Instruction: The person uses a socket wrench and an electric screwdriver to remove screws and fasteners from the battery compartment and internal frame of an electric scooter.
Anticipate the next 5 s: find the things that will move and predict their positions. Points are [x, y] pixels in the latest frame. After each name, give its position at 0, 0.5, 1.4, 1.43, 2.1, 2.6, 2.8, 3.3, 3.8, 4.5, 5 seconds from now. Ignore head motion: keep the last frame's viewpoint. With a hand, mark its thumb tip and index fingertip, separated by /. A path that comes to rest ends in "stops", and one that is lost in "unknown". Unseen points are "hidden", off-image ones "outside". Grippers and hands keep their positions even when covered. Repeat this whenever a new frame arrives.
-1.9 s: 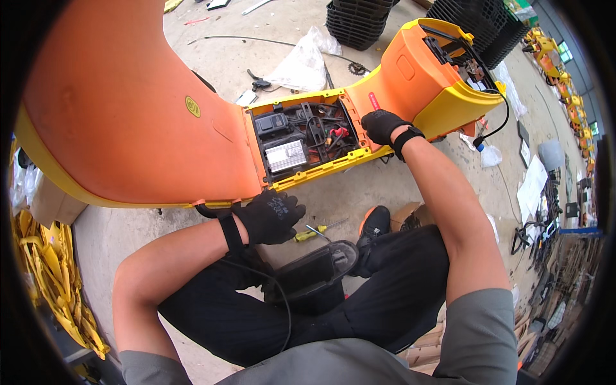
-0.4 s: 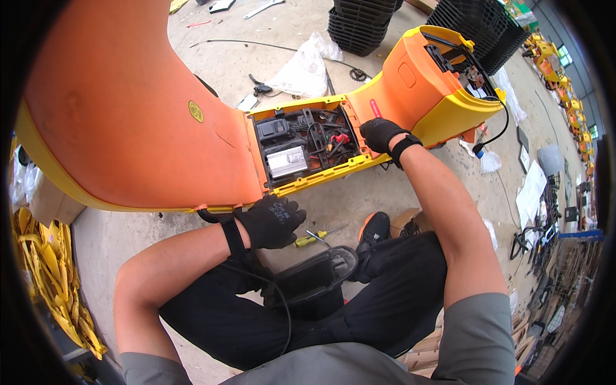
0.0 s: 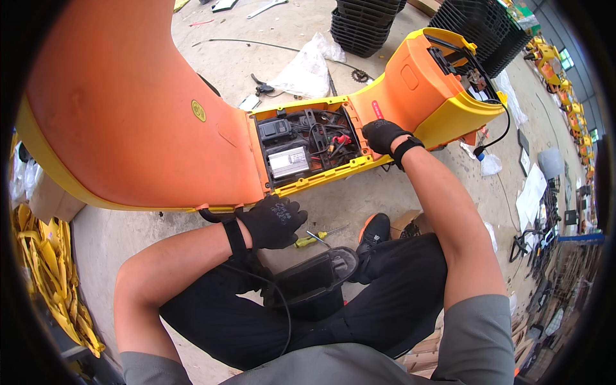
left hand: [293, 235]/[298, 216] [293, 235]/[298, 216] [293, 235]/[299, 217] [293, 235]/[299, 217] [295, 234]/[298, 217] [295, 235]/[297, 217] [293, 236]/[291, 221] [291, 236]/[288, 223] [291, 235]/[288, 222] [292, 235]/[288, 222] [288, 237]/[283, 227]

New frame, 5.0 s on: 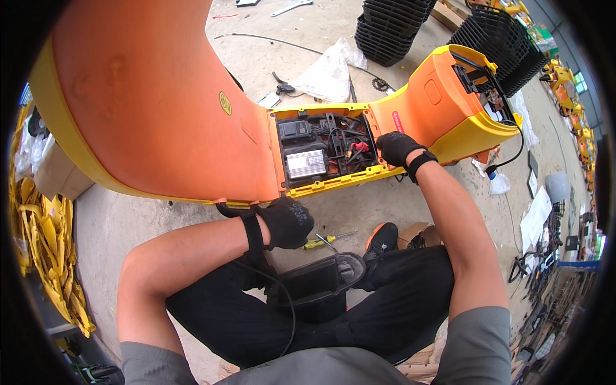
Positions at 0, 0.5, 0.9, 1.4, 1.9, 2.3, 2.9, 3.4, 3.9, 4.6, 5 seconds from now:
left hand: [300, 238]/[295, 227] [294, 236]/[290, 232] [292, 237]/[288, 232] [298, 258]/[293, 251] [295, 261]/[291, 254] [297, 259]/[292, 250] [296, 252]/[291, 245] [297, 253]/[292, 242] [304, 246]/[299, 237] stops
right hand: [387, 154]/[385, 154] [385, 155]/[385, 156] [385, 154]/[384, 154] [385, 152]/[381, 153] [383, 152]/[380, 154] [384, 152]/[381, 153] [382, 153]/[381, 154] [382, 148]/[380, 147] [479, 92]/[486, 97] [468, 95]/[477, 104] [469, 93]/[477, 104]

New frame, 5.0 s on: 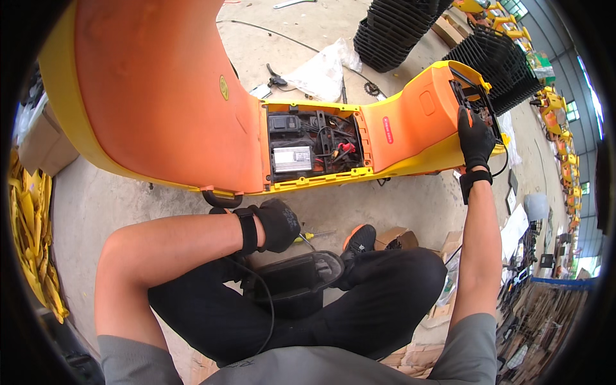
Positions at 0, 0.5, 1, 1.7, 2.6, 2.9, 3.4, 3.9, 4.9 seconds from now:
right hand: [462, 109]/[468, 121] [457, 106]/[463, 118] [455, 120]/[467, 120] [448, 135]/[470, 121] [445, 125]/[469, 104] [442, 123]/[469, 102] [445, 126]/[472, 109] [444, 126]/[470, 114] [444, 124]/[467, 115]

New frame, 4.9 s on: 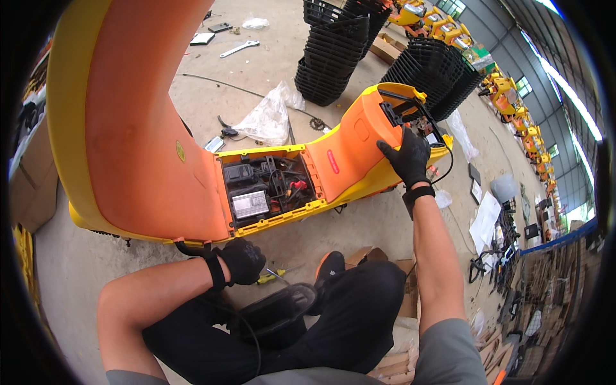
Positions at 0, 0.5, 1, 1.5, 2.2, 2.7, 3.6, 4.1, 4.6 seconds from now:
left hand: [254, 275]/[251, 264] [254, 274]/[252, 262] [254, 274]/[253, 262] [254, 274]/[253, 261] [254, 274]/[253, 261] [254, 273]/[254, 260] [252, 272]/[251, 259] [248, 268]/[250, 252] [293, 210]/[309, 181]
right hand: [381, 144]/[403, 129] [385, 141]/[402, 130] [385, 141]/[402, 129] [385, 141]/[402, 129] [385, 140]/[402, 129] [385, 140]/[402, 129] [387, 142]/[403, 126] [386, 226]/[394, 213] [388, 218]/[383, 219]

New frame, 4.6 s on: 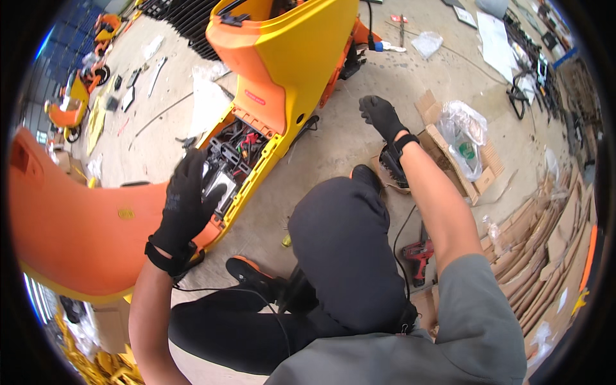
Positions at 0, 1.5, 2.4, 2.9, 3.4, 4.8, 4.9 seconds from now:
orange plastic trim strip: [342, 60] [348, 46] [339, 55] [337, 62] [339, 61] [341, 46] [340, 48]
left hand: [217, 186]/[205, 153] [290, 19]/[269, 26] [288, 13]/[266, 22] [281, 17]/[260, 23] [270, 14]/[250, 18] [282, 18]/[254, 26] [284, 18]/[255, 25]
right hand: [361, 101]/[360, 106] [342, 50]/[344, 39] [347, 26]/[347, 29] [346, 30]/[345, 35] [349, 24]/[344, 27] [344, 31]/[341, 37] [342, 34]/[339, 35]

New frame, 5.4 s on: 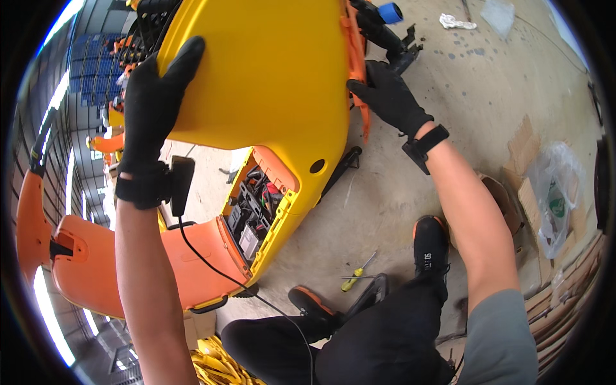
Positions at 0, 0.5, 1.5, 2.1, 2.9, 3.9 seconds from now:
orange plastic trim strip: [357, 65] [339, 43] [326, 56] [318, 68] [324, 67] [339, 72]
left hand: [201, 48]/[189, 66] [176, 53]/[168, 77] [155, 61]/[150, 87] [145, 56]/[148, 82] [153, 56]/[153, 80] [157, 61]/[156, 78]
right hand: [352, 85]/[364, 78] [349, 88]/[356, 77] [351, 114]/[345, 101] [342, 129]/[341, 117] [346, 128]/[343, 115] [329, 45]/[333, 30]

